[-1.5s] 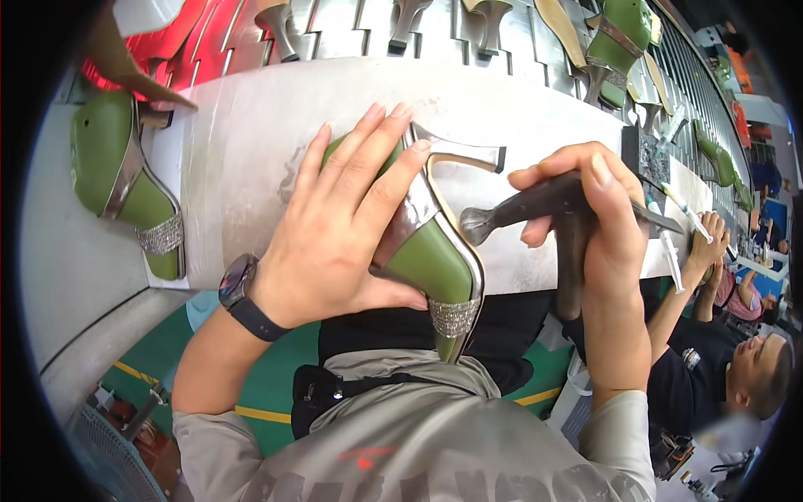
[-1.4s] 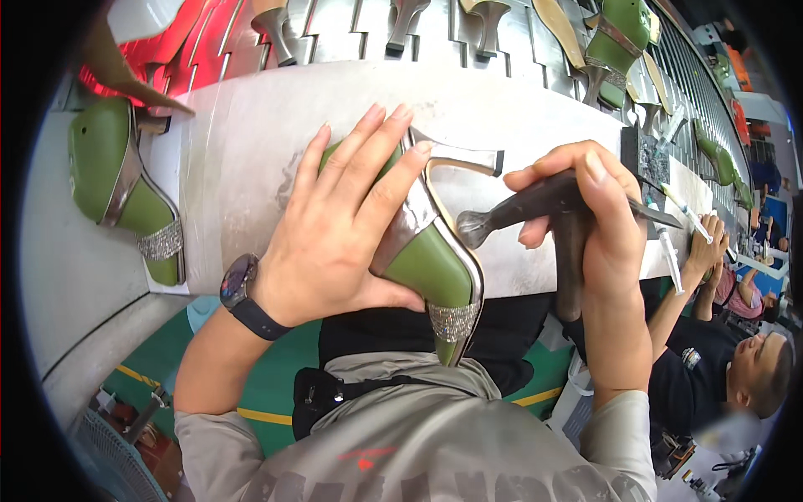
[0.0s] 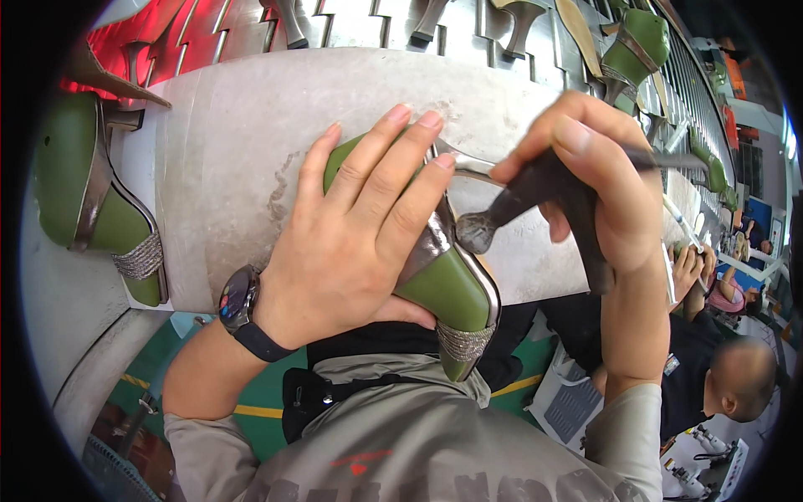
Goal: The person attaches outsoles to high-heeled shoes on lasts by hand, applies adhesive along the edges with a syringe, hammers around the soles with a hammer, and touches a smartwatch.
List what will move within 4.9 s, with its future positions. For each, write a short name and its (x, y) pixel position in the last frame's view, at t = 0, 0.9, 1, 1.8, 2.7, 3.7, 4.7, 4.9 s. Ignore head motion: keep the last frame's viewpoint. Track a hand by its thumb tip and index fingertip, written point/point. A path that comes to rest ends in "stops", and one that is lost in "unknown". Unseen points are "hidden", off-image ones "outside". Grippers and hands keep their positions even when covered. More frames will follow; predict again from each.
green-lasted high-heeled sandal with rhinestone strap: (429, 251) (411, 223) (405, 222) (410, 202) outside stops
dark cobbler's hammer: (552, 182) (578, 315) (580, 310) (555, 256) (548, 221) stops
left hand: (425, 310)/(452, 151) (420, 298)/(482, 232) (418, 297)/(479, 230) (434, 278)/(488, 200) (456, 327)/(485, 287) (469, 312)/(477, 290) (475, 300)/(494, 279) (478, 299)/(494, 278)
right hand: (575, 116)/(537, 145) (609, 318)/(581, 290) (611, 308)/(581, 278) (557, 251)/(574, 222) (350, 358)/(345, 273) (539, 340)/(582, 310) (383, 440)/(430, 382) (378, 431)/(428, 378)

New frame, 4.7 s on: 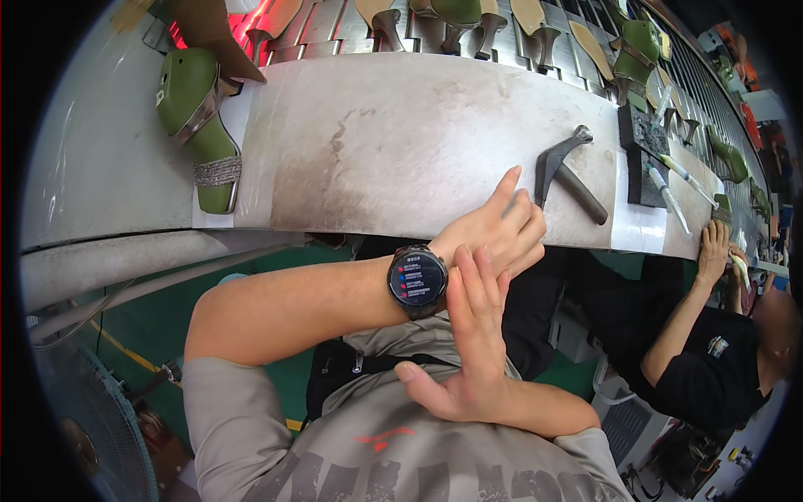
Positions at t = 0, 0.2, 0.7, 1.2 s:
left hand: (504, 250)/(519, 230) (506, 248)/(519, 229) (507, 257)/(525, 232) (400, 120)/(444, 140)
right hand: (403, 357)/(452, 266) (400, 350)/(451, 263) (429, 339)/(461, 272) (720, 128)/(730, 117)

